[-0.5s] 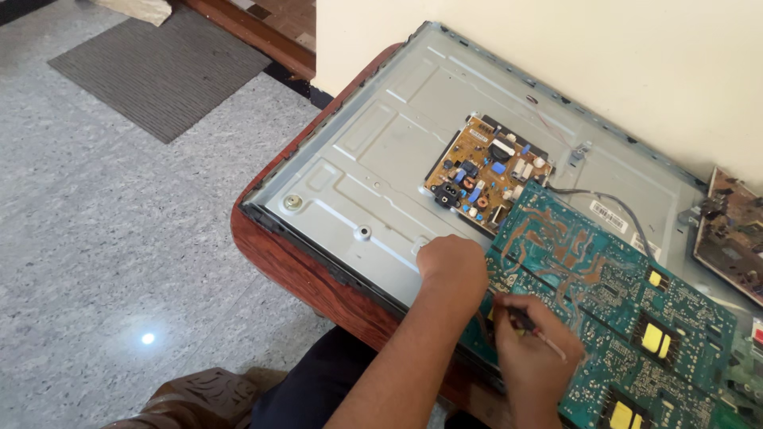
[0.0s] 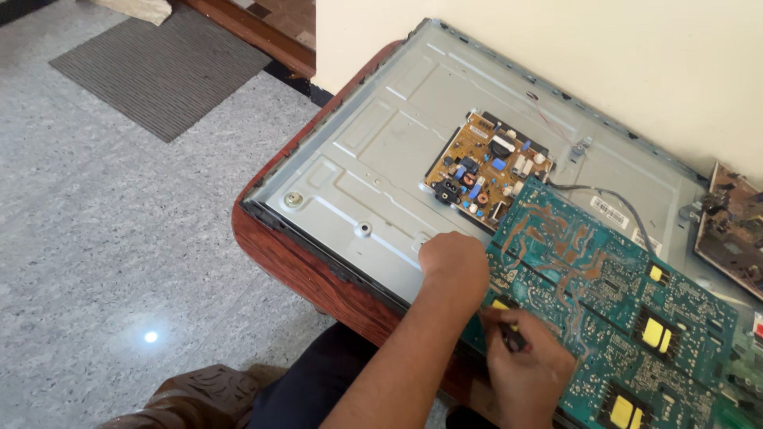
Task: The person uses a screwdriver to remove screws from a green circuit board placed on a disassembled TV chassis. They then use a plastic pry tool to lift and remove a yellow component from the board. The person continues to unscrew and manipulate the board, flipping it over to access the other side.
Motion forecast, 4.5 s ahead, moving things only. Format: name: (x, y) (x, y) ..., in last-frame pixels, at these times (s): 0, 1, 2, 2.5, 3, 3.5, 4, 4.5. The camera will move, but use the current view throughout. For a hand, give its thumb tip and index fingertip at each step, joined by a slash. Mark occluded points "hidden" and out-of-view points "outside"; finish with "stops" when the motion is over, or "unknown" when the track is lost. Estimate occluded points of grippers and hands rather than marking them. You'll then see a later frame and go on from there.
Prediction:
small red and black screwdriver: (510, 335) (512, 303) (518, 282) (515, 279) (512, 280) (519, 283) (521, 277) (519, 286)
right hand: (494, 308)/(500, 304) (495, 299)/(501, 292) (501, 281)/(506, 277) (500, 286)/(505, 282) (503, 285)/(508, 282) (499, 289)/(506, 285) (503, 287)/(511, 282) (500, 285)/(508, 277)

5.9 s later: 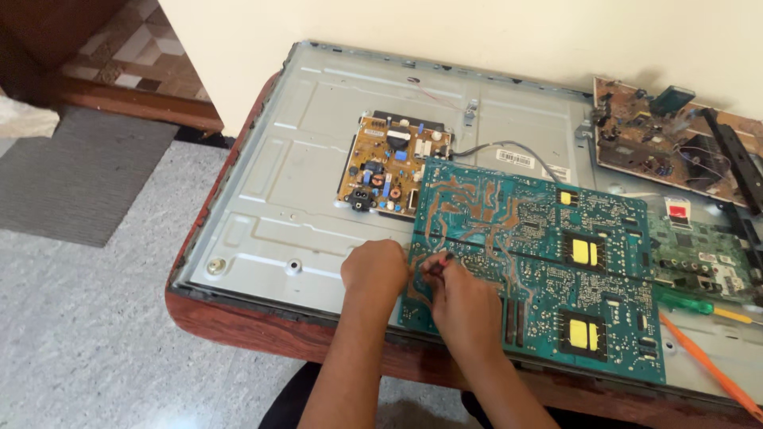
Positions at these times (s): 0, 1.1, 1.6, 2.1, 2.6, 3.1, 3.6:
small red and black screwdriver: (438, 267) (505, 271) (504, 257) (438, 212) (418, 207) stops
orange plastic brush: (708, 363) (708, 363) (708, 363) (708, 363) (723, 338) (532, 274) (529, 269)
left hand: (403, 266)/(396, 263) (485, 281)/(489, 260) (507, 280)/(501, 266) (442, 227)/(432, 223) (419, 224)/(406, 215) stops
right hand: (429, 265)/(430, 260) (485, 313)/(480, 293) (523, 303)/(518, 293) (676, 347)/(688, 330) (718, 343)/(714, 332) (514, 302)/(503, 271) (513, 309)/(496, 279)

